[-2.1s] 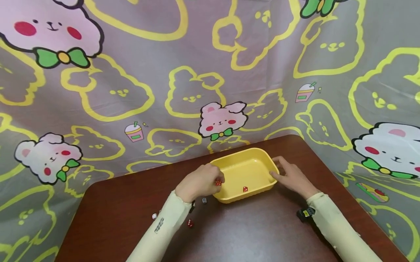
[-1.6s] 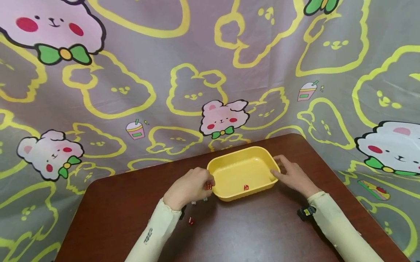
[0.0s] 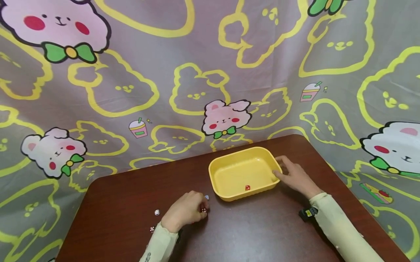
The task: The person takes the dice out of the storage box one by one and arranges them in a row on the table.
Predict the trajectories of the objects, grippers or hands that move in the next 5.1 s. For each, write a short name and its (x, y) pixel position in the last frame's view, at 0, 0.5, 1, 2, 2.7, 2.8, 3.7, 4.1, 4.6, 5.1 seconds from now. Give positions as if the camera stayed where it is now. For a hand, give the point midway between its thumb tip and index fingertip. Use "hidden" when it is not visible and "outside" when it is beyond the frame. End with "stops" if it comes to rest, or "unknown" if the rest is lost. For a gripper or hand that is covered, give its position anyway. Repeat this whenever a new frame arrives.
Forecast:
left hand: (206, 213) (206, 218) (206, 218) (209, 210) (214, 198) (215, 196) (224, 184) (231, 180) (237, 177) (246, 174)

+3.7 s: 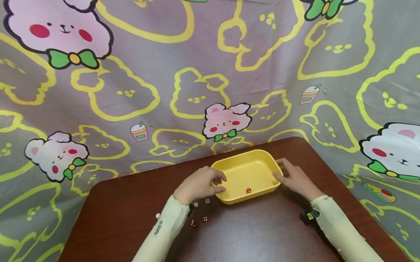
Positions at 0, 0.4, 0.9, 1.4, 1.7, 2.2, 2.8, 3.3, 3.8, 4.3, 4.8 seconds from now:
red die with white pips: (249, 191) (249, 191) (249, 191) (249, 191) (249, 191) (249, 191) hidden hidden hidden (246, 179) (241, 178)
left hand: (225, 187) (231, 182) (238, 179) (247, 176) (250, 176) (252, 183) (251, 191) (248, 190) (249, 187) (246, 183) (241, 182)

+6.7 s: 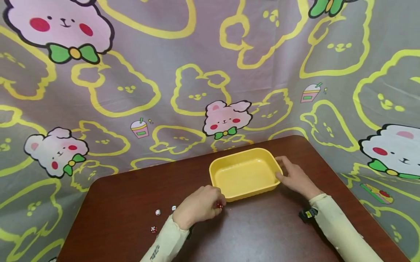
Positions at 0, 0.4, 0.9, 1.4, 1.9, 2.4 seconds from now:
red die with white pips: (220, 206) (222, 214) (225, 214) stops
left hand: (222, 208) (224, 217) stops

